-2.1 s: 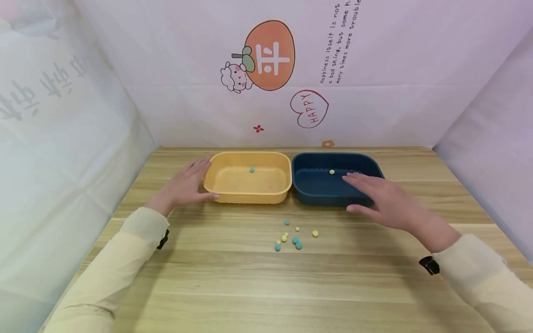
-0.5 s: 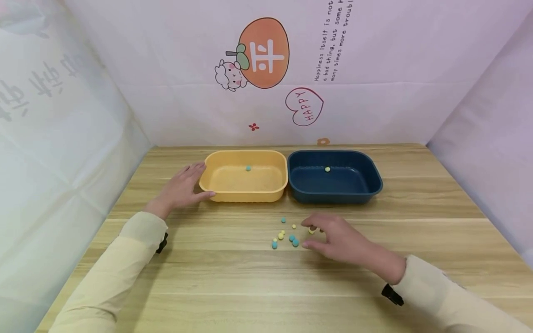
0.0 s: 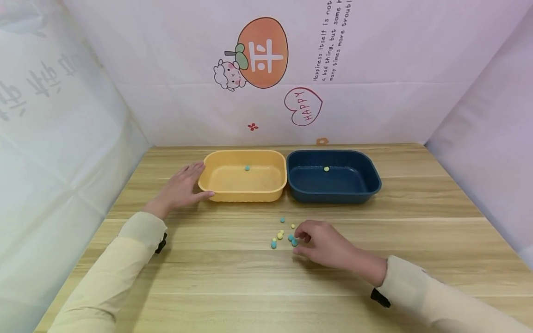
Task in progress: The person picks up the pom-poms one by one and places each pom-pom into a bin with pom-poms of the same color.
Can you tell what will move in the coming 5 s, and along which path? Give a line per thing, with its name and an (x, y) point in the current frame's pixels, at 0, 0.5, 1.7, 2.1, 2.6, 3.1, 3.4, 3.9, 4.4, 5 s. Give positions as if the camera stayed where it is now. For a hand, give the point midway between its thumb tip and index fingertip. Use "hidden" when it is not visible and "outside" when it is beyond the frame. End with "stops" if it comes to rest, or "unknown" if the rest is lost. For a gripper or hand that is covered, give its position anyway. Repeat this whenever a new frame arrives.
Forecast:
blue pom-pom: (294, 243) (294, 242) (298, 241) (297, 232) (296, 216) (290, 195) (283, 182) (271, 171) (261, 168) (256, 167)
right hand: (299, 246) (297, 247) (302, 244) (302, 235) (301, 218) (295, 197) (288, 184) (275, 172) (266, 170) (262, 169)

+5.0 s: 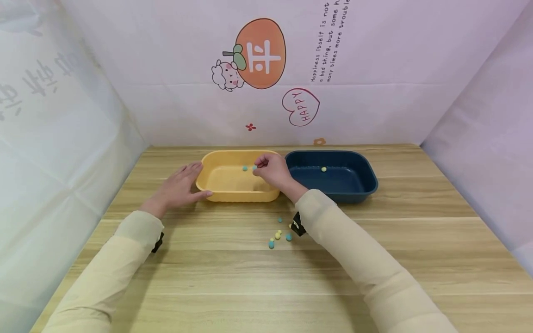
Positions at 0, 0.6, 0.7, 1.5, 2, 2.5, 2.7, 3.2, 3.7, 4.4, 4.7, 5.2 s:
blue pom-pom: (254, 167) (258, 189) stops
right hand: (260, 169) (259, 169) (259, 169) (269, 181) (279, 202) (287, 220) (288, 224) (290, 233) (292, 237) stops

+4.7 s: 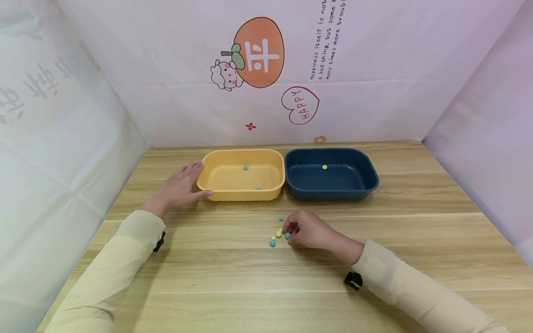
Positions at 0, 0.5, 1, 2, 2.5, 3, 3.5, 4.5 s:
blue pom-pom: (287, 235) (288, 236) (288, 225) (279, 197) (270, 178) (262, 169) (256, 166) (218, 189)
right hand: (292, 238) (293, 238) (293, 228) (283, 199) (274, 180) (266, 170) (261, 167) (259, 169)

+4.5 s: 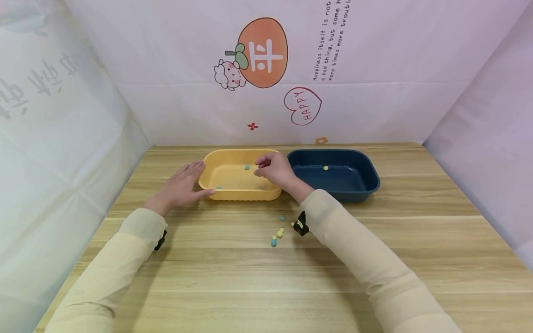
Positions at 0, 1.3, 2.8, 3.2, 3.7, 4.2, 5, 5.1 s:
right hand: (261, 169) (276, 182) (285, 216) stops

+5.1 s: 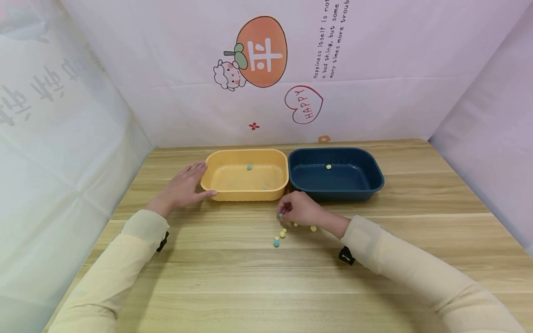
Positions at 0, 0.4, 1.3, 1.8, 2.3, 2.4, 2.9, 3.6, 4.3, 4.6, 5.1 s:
small blue pom-pom: (281, 215) (279, 210) (269, 173) (265, 165) (261, 162) (261, 162) (263, 161) (262, 171) stops
right hand: (285, 218) (283, 212) (274, 174) (270, 165) (266, 162) (265, 162) (268, 161) (269, 158) (271, 175) (273, 189) (282, 209)

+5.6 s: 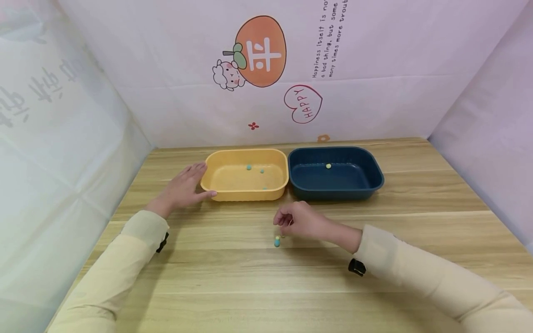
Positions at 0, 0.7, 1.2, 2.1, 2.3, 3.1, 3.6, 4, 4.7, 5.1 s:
blue pom-pom: (277, 243) (277, 243) (276, 245) (276, 244) (276, 242) (276, 223) (274, 210) (269, 191) (258, 167) (251, 164)
right hand: (283, 230) (281, 245) (281, 249) (282, 248) (281, 245) (281, 226) (278, 213) (274, 194) (262, 170) (256, 165)

